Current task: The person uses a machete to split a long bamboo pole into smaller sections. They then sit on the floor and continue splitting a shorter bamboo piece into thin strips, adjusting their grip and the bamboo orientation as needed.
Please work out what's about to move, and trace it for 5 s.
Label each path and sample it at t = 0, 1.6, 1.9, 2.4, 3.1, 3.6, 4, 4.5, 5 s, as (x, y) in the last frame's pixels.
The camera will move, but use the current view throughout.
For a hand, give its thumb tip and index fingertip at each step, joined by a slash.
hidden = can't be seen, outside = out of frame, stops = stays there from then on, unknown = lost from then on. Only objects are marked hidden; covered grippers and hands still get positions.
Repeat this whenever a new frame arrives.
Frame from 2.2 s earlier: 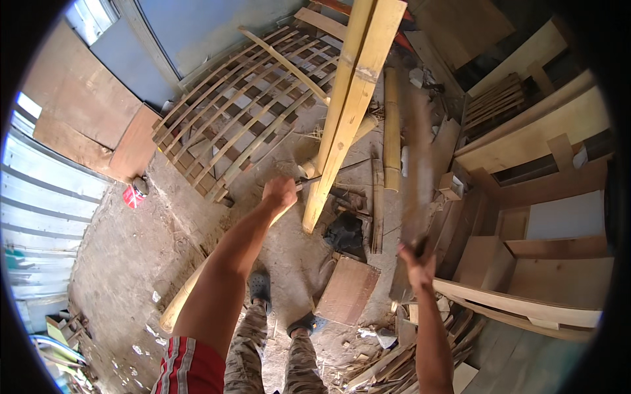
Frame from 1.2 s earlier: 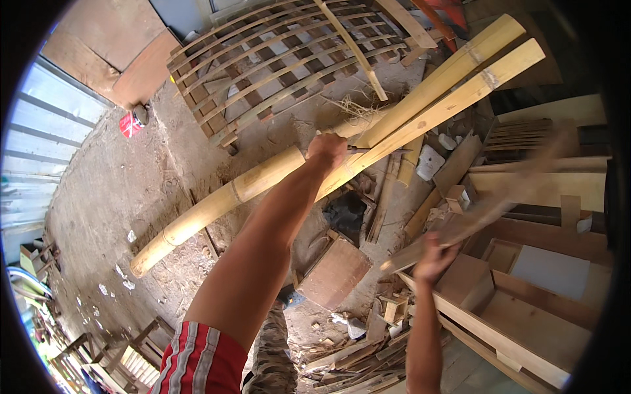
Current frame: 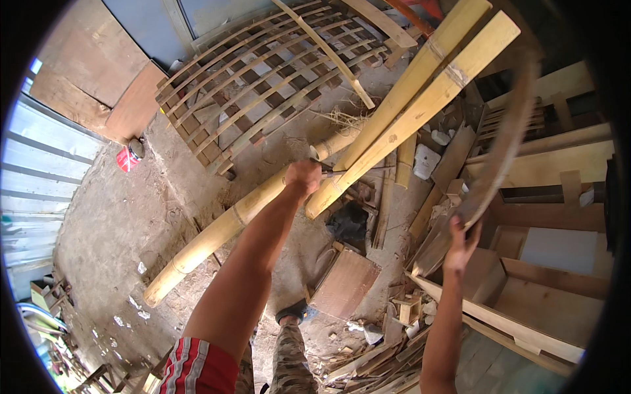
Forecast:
machete: (337, 171) (325, 170) (323, 173) (341, 193) (347, 180) (355, 183) (350, 178) (336, 177) (330, 176)
long dark wooden plank: (493, 177) (478, 179) (378, 228) (477, 217) (482, 203) (457, 214) (386, 237) (485, 198) (467, 189)
wide split bamboo pole: (399, 98) (366, 85) (372, 89) (432, 126) (427, 119) (433, 135) (427, 128) (414, 110) (403, 104)
narrow bamboo strip: (414, 118) (385, 101) (392, 109) (448, 155) (441, 138) (446, 154) (440, 146) (428, 129) (419, 122)
left hand: (312, 181)/(310, 177) (305, 175)/(302, 175) (306, 174)/(304, 174) (326, 197)/(324, 198) (330, 187)/(329, 187) (340, 185)/(338, 186) (330, 187)/(329, 186) (318, 184)/(317, 185) (312, 185)/(311, 183)
right hand: (456, 217)/(473, 203) (427, 224)/(438, 214) (371, 263)/(375, 261) (433, 272)/(453, 251) (438, 245)/(451, 234) (429, 241)/(452, 237) (379, 263)/(399, 254) (425, 238)/(443, 227) (431, 229)/(453, 219)

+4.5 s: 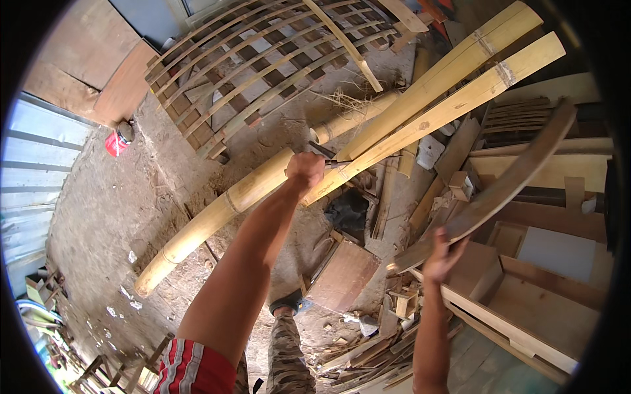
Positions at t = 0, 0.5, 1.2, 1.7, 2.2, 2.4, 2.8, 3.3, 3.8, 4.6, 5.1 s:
machete: (336, 163) (330, 162) (321, 161) (329, 164) (330, 162) (328, 164) (329, 163) (341, 175) (341, 176) (351, 178) (338, 178)
long dark wooden plank: (498, 195) (481, 184) (469, 168) (383, 227) (444, 189) (379, 219) (500, 182) (448, 210) (389, 235) (387, 240) (398, 231)
wide split bamboo pole: (424, 94) (412, 87) (394, 73) (417, 90) (417, 84) (415, 88) (415, 83) (439, 115) (442, 123) (440, 141) (440, 129)
narrow bamboo strip: (439, 115) (429, 107) (415, 94) (436, 114) (435, 105) (434, 112) (433, 106) (454, 143) (453, 150) (450, 165) (453, 157)
left hand: (317, 170)/(315, 171) (310, 171)/(308, 169) (301, 169)/(300, 169) (309, 166)/(307, 166) (309, 167)/(308, 168) (308, 163)/(307, 164) (312, 169)/(309, 170) (326, 179)/(325, 179) (328, 185)/(327, 183) (336, 176)/(334, 176) (323, 183)/(320, 182)
right hand: (433, 234)/(452, 223) (442, 226)/(463, 215) (433, 225)/(452, 211) (372, 253)/(383, 244) (400, 237)/(419, 225) (369, 247)/(379, 240) (442, 225)/(456, 208) (433, 236)/(454, 225) (378, 265)/(392, 251) (374, 267)/(389, 257) (381, 258)/(401, 250)

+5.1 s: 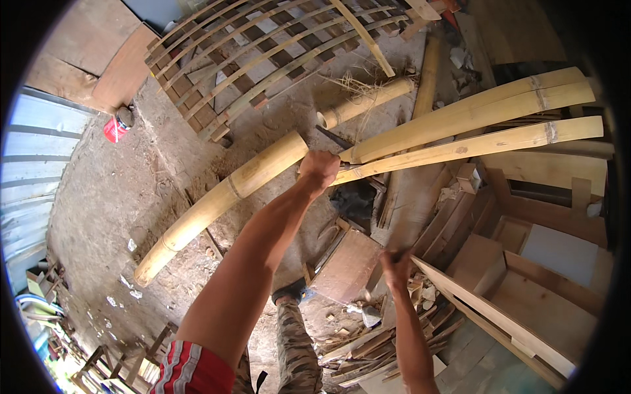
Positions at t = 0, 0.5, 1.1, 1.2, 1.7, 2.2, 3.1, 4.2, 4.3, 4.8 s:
machete: (346, 164) (343, 181) (340, 167) (334, 165) (338, 161) (337, 159) (331, 161) (321, 152) (320, 150) (316, 158)
long dark wooden plank: (406, 222) (469, 218) (429, 222) (452, 222) (422, 218) (390, 219) (457, 206) (374, 203) (407, 197) (366, 215)
wide split bamboo pole: (454, 118) (447, 163) (447, 128) (446, 120) (444, 112) (446, 100) (431, 119) (417, 89) (410, 88) (419, 93)
narrow bamboo strip: (465, 148) (458, 194) (461, 159) (457, 153) (456, 144) (460, 131) (444, 147) (433, 114) (428, 110) (434, 118)
left hand: (330, 170)/(327, 168) (328, 185)/(326, 183) (321, 171)/(319, 170) (317, 171)/(315, 169) (322, 162)/(320, 161) (322, 155)/(321, 156) (317, 165)/(316, 165) (308, 152)/(308, 154) (307, 152)/(306, 153) (304, 159)/(304, 160)
right hand: (389, 250)/(409, 241) (437, 241)/(455, 238) (401, 246)/(421, 241) (414, 243)/(433, 235) (402, 248)/(422, 237) (384, 241)/(396, 237) (428, 235)/(442, 226) (373, 235)/(384, 230) (394, 235)/(413, 228) (364, 238)/(373, 235)

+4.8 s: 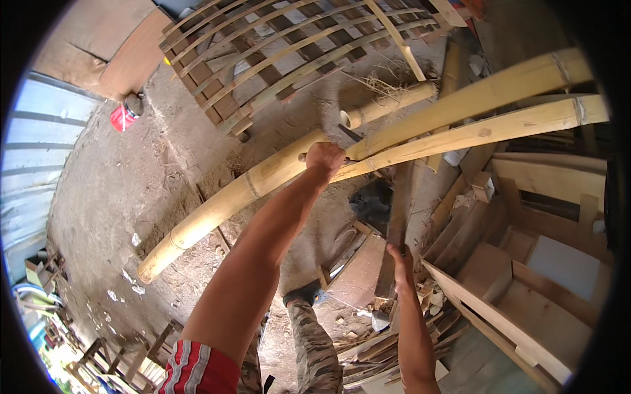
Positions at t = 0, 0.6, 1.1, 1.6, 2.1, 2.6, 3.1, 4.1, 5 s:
machete: (349, 161) (349, 163) (356, 159) (349, 193) (339, 203) (445, 331) (445, 331) (445, 331) hidden
long dark wooden plank: (397, 225) (380, 233) (384, 268) (392, 268) stops
wide split bamboo pole: (458, 105) (461, 119) (436, 83) (483, 138) (460, 139) hidden hidden hidden hidden
narrow bamboo strip: (471, 133) (473, 149) (468, 105) (496, 189) (549, 223) (564, 241) (592, 278) (580, 251) (530, 264)
left hand: (336, 161)/(335, 161) (337, 161)/(335, 162) (343, 172)/(336, 170) (350, 199)/(336, 199) (345, 213)/(329, 195) unknown
right hand: (391, 248)/(397, 244) (369, 252)/(379, 248) (362, 292)/(380, 293) (547, 235)/(533, 200) (605, 232)/(593, 210) (599, 217)/(581, 199) unknown

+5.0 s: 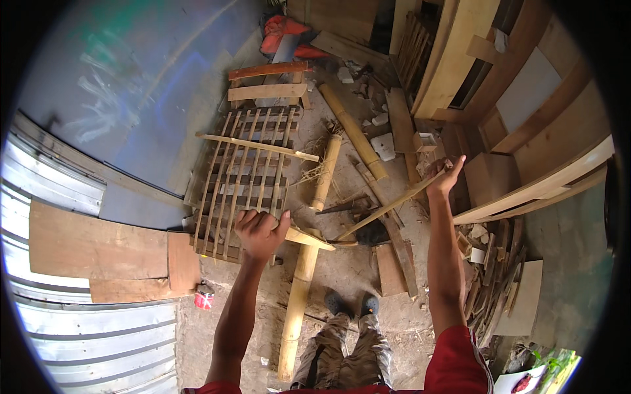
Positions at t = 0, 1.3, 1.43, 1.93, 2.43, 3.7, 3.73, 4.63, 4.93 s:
wide split bamboo pole: (298, 236) (282, 257) (275, 261) (255, 257) (257, 229) (261, 190) (261, 190) (260, 178) (265, 179)
narrow bamboo strip: (391, 206) (553, 216) (494, 214) (331, 133) (249, 109) (253, 155) (253, 155) (257, 154) (254, 160)
left hand: (286, 213)/(270, 232) (263, 214)/(255, 228) (253, 219)/(245, 235) (226, 232)/(224, 248) (223, 222)/(224, 238) (227, 187)/(228, 203) (227, 187)/(228, 203) (222, 171)/(222, 183) (225, 169)/(225, 180)

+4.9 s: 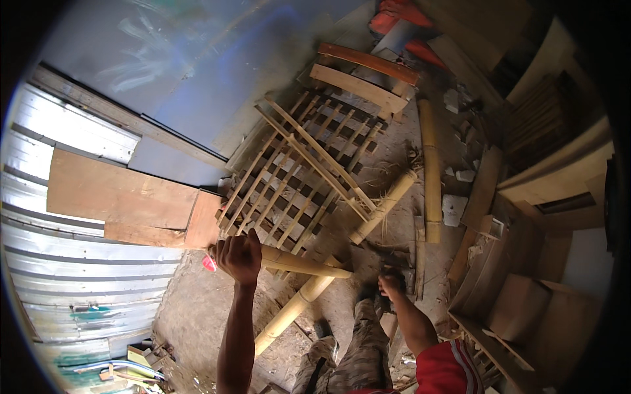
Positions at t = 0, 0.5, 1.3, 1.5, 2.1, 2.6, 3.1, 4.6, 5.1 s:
wide split bamboo pole: (294, 263) (312, 292) (283, 349) (293, 342) (395, 318) (413, 282) (411, 285) (380, 241) (387, 239)
short wooden block: hidden hidden hidden hidden hidden hidden hidden (400, 307) (444, 242)
left hand: (252, 230)/(248, 244) (291, 252)/(282, 267) (235, 329)/(270, 326) (258, 306)/(290, 315) (363, 287)/(377, 301) (381, 296)/(391, 295) (392, 325)/(402, 317) (373, 284)/(369, 286) (378, 282)/(378, 286)
right hand: (378, 276)/(379, 280) (381, 294)/(382, 297) (274, 363)/(284, 349) (290, 358)/(309, 341) (424, 349)/(419, 320) (404, 320)/(399, 313) (403, 342)/(403, 332) (392, 318)/(407, 315) (437, 257)/(452, 249)

